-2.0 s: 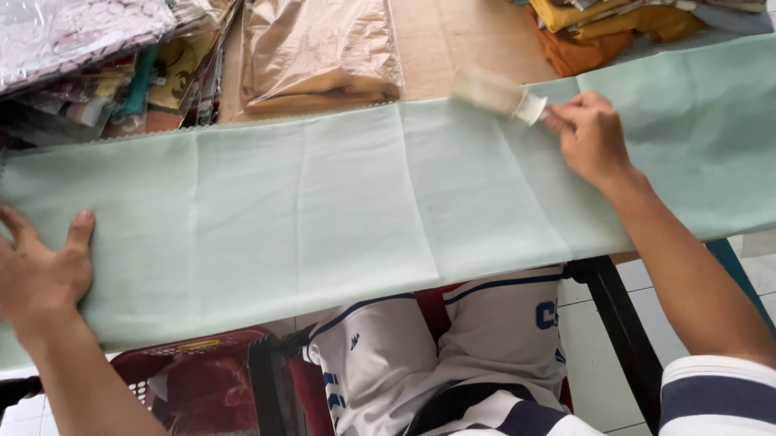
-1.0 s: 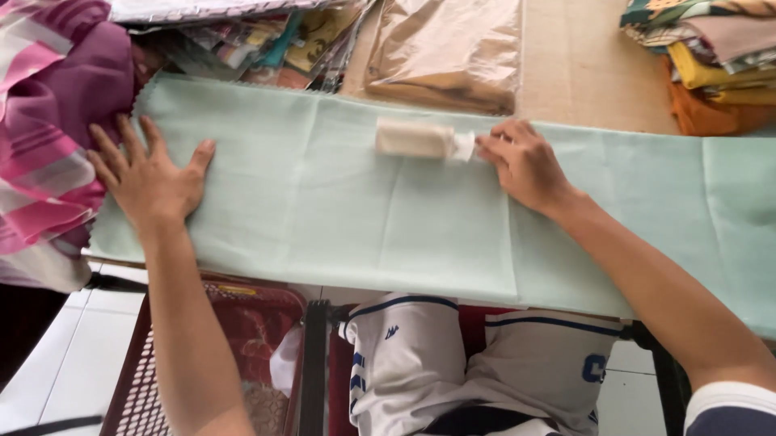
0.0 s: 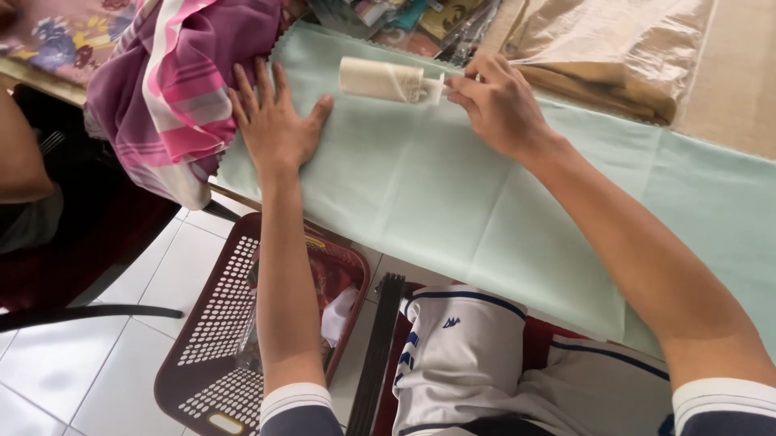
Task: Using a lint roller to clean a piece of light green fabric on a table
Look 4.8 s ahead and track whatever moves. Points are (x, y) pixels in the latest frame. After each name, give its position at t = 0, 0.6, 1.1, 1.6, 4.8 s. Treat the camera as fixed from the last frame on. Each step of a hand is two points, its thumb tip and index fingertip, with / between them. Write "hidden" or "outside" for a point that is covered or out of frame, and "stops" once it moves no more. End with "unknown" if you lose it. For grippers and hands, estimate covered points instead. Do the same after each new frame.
lint roller with cream roll and white handle: (399, 82) (335, 61) (345, 30) (403, 43) outside
left hand: (330, 96)/(273, 60) (295, 97)/(273, 63) (295, 97)/(273, 63) (301, 95)/(275, 60) outside/(545, 415)
right hand: (455, 89)/(454, 77) (388, 69)/(389, 57) (392, 58)/(397, 53) (443, 71)/(448, 64) outside

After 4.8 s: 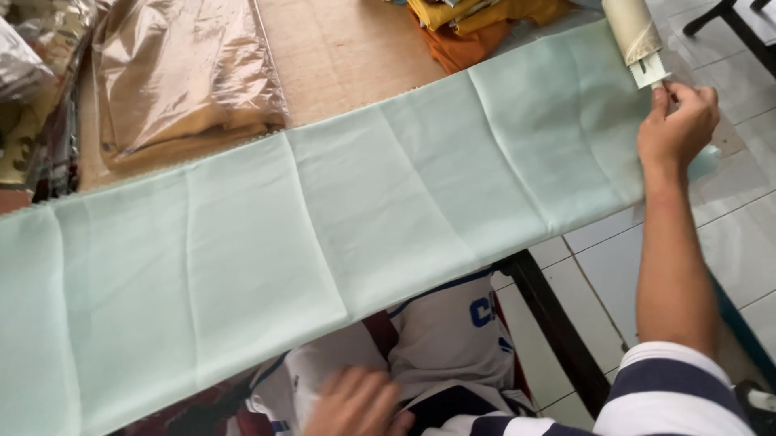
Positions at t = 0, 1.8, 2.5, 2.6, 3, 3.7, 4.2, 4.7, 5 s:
lint roller with cream roll and white handle: (638, 44) (630, 57) (650, 51) (654, 52) (439, 120) (157, 213) outside outside outside
left hand: (383, 420)/(366, 410) (390, 319)/(382, 315) (402, 330)/(387, 342) (424, 382)/(434, 384) (202, 394)/(195, 379) outside outside outside outside
right hand: (662, 91)/(665, 86) (658, 99)/(660, 97) (672, 99)/(674, 96) (672, 105)/(675, 101) (491, 148)/(488, 141) (209, 220)/(214, 211) (33, 252)/(35, 246) outside outside

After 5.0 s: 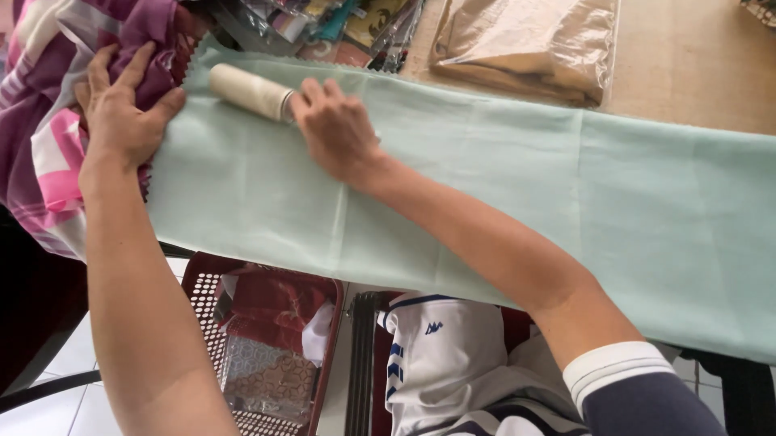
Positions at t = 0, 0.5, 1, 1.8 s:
lint roller with cream roll and white handle: (264, 98) (244, 214) (236, 275) (429, 302)
left hand: (179, 96)/(151, 47) (201, 141)/(145, 56) (203, 129)/(141, 55) (203, 116)/(187, 105)
right hand: (316, 106)/(308, 103) (290, 223)/(285, 210) (285, 271)/(282, 264) (472, 300)/(471, 292)

